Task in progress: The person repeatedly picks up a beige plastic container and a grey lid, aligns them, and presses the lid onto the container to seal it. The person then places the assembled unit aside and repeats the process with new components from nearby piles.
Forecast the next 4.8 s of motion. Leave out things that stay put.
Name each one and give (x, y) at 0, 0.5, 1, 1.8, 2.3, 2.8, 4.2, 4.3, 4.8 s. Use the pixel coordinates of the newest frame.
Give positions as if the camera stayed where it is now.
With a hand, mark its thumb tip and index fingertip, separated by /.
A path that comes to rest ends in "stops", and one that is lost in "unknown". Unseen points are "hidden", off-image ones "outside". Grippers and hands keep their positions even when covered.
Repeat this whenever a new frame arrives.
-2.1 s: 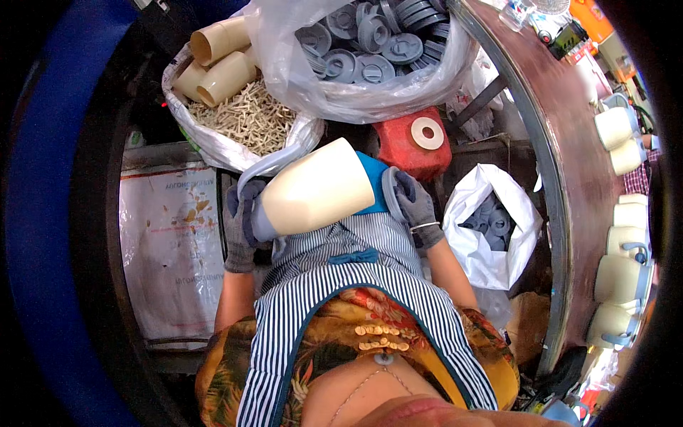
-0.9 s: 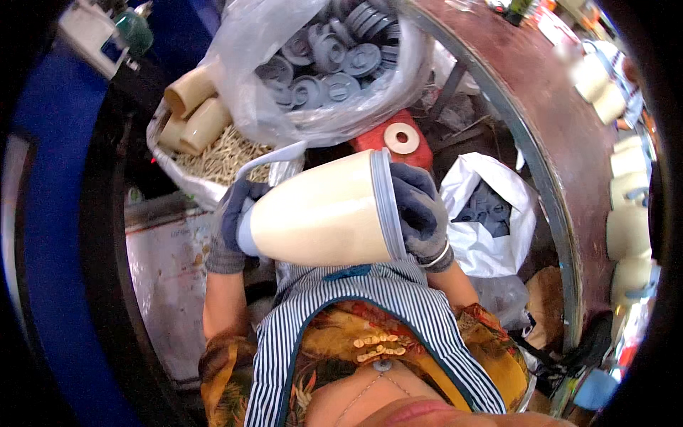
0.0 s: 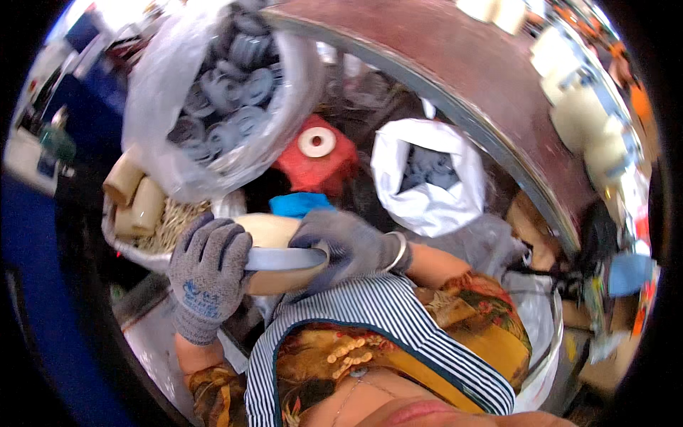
beige jug with grey handle: (272, 254) hidden hidden hidden hidden hidden (456, 3) stops
grey spout top with handle: hidden hidden hidden hidden hidden (358, 222) (296, 140) stops
left hand: (246, 263)/(243, 239) (317, 214)/(318, 181) (334, 216)/(334, 199) (327, 217)/(325, 201) (323, 224)/(322, 206) (348, 217)/(349, 199) (188, 311)/(193, 305) (188, 322)/(192, 318) (179, 321)/(171, 340)
right hand: (315, 278)/(301, 243) (479, 47)/(497, 38) (429, 287)/(435, 277) (423, 266)/(426, 261) (417, 280)/(422, 271) (373, 201)/(362, 192) (353, 162)/(358, 153) (355, 169)/(358, 160) (343, 161)/(343, 150)

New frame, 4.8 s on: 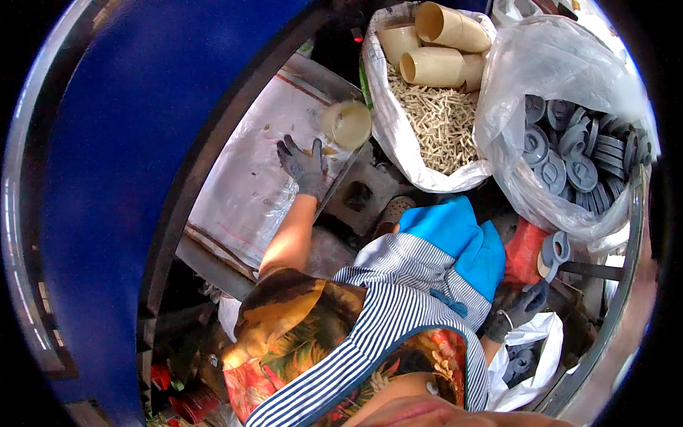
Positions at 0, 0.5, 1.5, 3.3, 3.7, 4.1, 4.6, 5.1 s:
grey spout top with handle: (555, 252) (555, 252) (555, 252) (503, 225) (500, 230) (502, 231) (500, 231) (489, 238)
beige plastic container: (347, 125) (308, 148) (469, 261) (449, 270) (451, 272) (450, 272) (449, 273) (447, 277)
left hand: (319, 141)/(290, 136) (311, 142)/(278, 128) (444, 290)/(473, 266) (480, 226)/(488, 227) (484, 238)/(495, 223) (501, 219)/(500, 227) (502, 219)/(498, 229) (494, 240)/(498, 234)
right hand: (536, 288)/(543, 283) (522, 301)/(528, 296) (443, 293)/(505, 252) (531, 247)/(521, 243) (527, 251)/(519, 244) (527, 250)/(522, 241) (522, 249)/(519, 241) (508, 255)/(514, 244)

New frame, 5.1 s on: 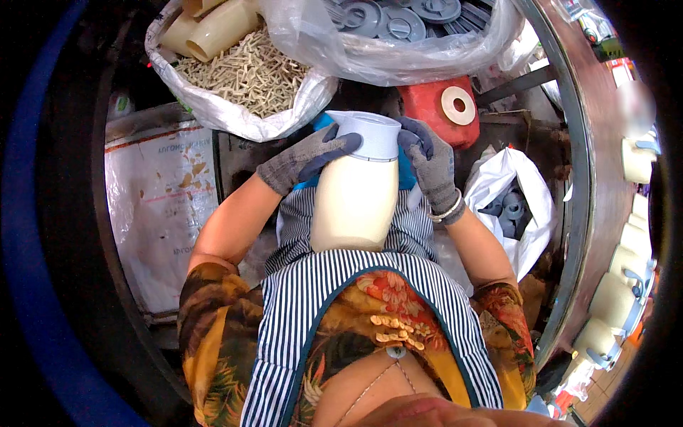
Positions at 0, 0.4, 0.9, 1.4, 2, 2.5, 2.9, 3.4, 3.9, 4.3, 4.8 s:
grey spout top with handle: (368, 137) (362, 120) (480, 86) (486, 90) (231, 130) (236, 168) (254, 182) (259, 222) (283, 217) (258, 206) (263, 220)
beige plastic container: (355, 203) (347, 193) (453, 121) (455, 118) (307, 113) (303, 145) (319, 153) (335, 188) (358, 181) (345, 171) (354, 190)
round grey lid: hidden hidden hidden hidden hidden (390, 38) (409, 173) (406, 173) (426, 168) (426, 165) (435, 187)
tan ring-shaped roll: (458, 105) (456, 103) (640, 166) (548, 123) (506, 120) (477, 119) (457, 119) stops
left hand: (362, 140)/(373, 127) (339, 134)/(344, 105) (463, 120)/(464, 61) (462, 104)/(463, 51) (232, 120)/(215, 100) (231, 158)/(221, 144) (251, 166)/(246, 149) (261, 191)/(254, 166) (314, 239)/(298, 187) (239, 171)/(237, 153) (249, 186)/(244, 160)
right hand: (400, 139)/(401, 122) (436, 113)/(453, 93) (642, 202)/(648, 195) (559, 128)/(566, 114) (419, 69)/(428, 50) (409, 73)/(414, 43) (406, 199)/(411, 179) (412, 170)/(415, 139) (386, 183)/(397, 141) (422, 178)/(425, 133) (420, 195)/(426, 150)

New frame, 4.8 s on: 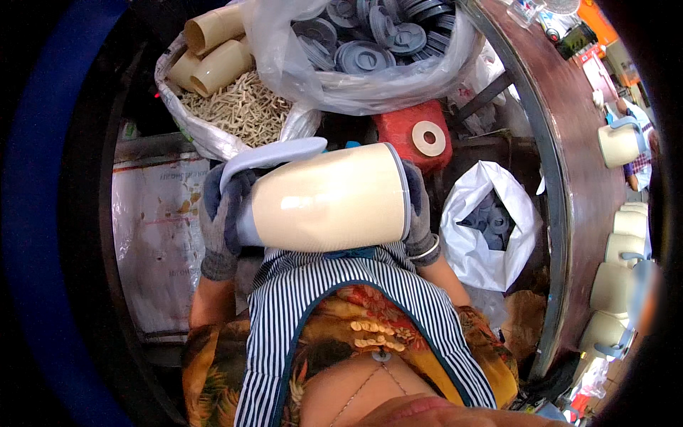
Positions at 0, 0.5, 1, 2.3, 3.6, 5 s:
grey spout top with handle: (245, 213) (298, 200) (646, 224) hidden (639, 161) (639, 161)
beige plastic container: (329, 200) (336, 200) (605, 216) hidden (619, 164) (619, 164)
round grey lid: (401, 192) (511, 205) (569, 214) hidden hidden hidden
grey spout top with handle: hidden hidden hidden hidden (446, 246) (432, 117)
left hand: (237, 189)/(235, 171) (299, 214)/(313, 174) (362, 175)/(364, 144) (351, 169)/(349, 154) (408, 216)/(414, 174) (203, 207)/(205, 203)
right hand: (387, 199)/(390, 161) (371, 223)/(392, 175) (623, 260)/(629, 254) (463, 288)/(462, 286) (452, 237)/(438, 223) (441, 135)/(464, 128)

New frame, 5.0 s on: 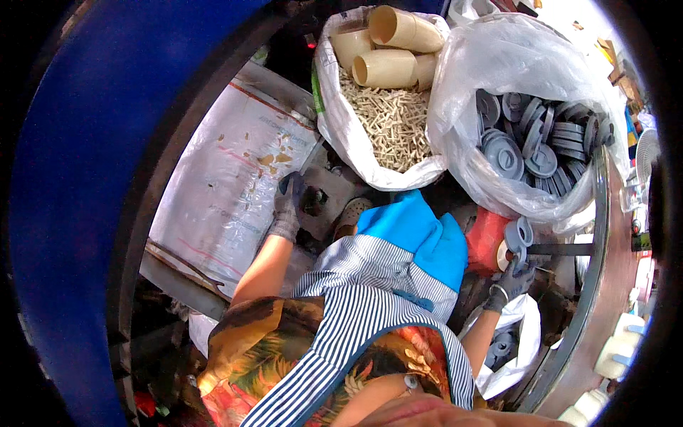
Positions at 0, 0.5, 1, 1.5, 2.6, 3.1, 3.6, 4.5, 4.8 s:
grey spout top with handle: (519, 236) (519, 234) (519, 234) (519, 234) (519, 234) (518, 234) (475, 227) (458, 229) (458, 230)
beige plastic container: hidden (239, 123) (275, 159) (398, 236) (421, 239) (420, 269) (420, 270) (419, 275) (419, 275)
small beige plastic sprue: hidden hidden (277, 174) (402, 221) hidden hidden hidden hidden hidden
left hand: (294, 177)/(296, 174) (276, 158)/(247, 154) (278, 152)/(258, 137) (384, 217)/(386, 182) (432, 172)/(452, 143) (434, 246)/(448, 227) (439, 207)/(447, 229) (443, 211)/(450, 228) (442, 218)/(448, 225)
right hand: (516, 256)/(534, 260) (506, 254)/(521, 250) (498, 254)/(511, 244) (390, 260)/(424, 206) (403, 266)/(458, 227) (520, 256)/(539, 263) (511, 252)/(499, 251) (488, 247)/(479, 253) (488, 246)/(478, 252)

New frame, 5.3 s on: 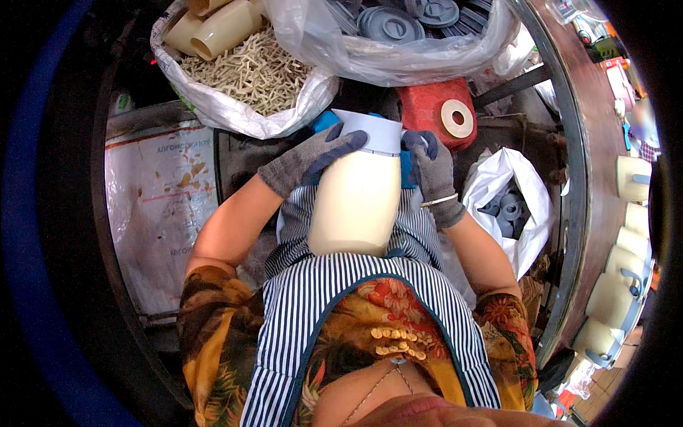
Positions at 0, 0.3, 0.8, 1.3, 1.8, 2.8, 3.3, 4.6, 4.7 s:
tan ring-shaped roll: (457, 117) (457, 117) (470, 133) hidden (508, 143) (457, 123) stops
grey spout top with handle: (370, 136) (366, 138) (390, 55) (477, 83) (493, 83) (230, 142) (247, 169) (396, 236) (417, 238)
beige plastic container: (355, 204) (353, 206) (393, 139) (450, 120) (457, 120) (292, 117) (315, 141) (409, 214) (419, 214)
round grey lid: hidden hidden hidden hidden hidden (422, 23) (405, 158) hidden hidden
left hand: (367, 130)/(375, 134) (358, 133)/(365, 135) (372, 66)/(360, 49) (466, 116)/(459, 58) (507, 91)/(498, 63) (225, 149)/(214, 131) (235, 156)/(236, 146) (357, 244)/(380, 201) (370, 243)/(396, 200)
right hand: (407, 140)/(411, 142) (400, 149)/(403, 140) (473, 125)/(479, 119) (635, 172)/(647, 166) (514, 135)/(518, 129) (446, 20)/(451, 0) (400, 180)/(402, 146) (448, 174)/(443, 151) (444, 198)/(445, 165)

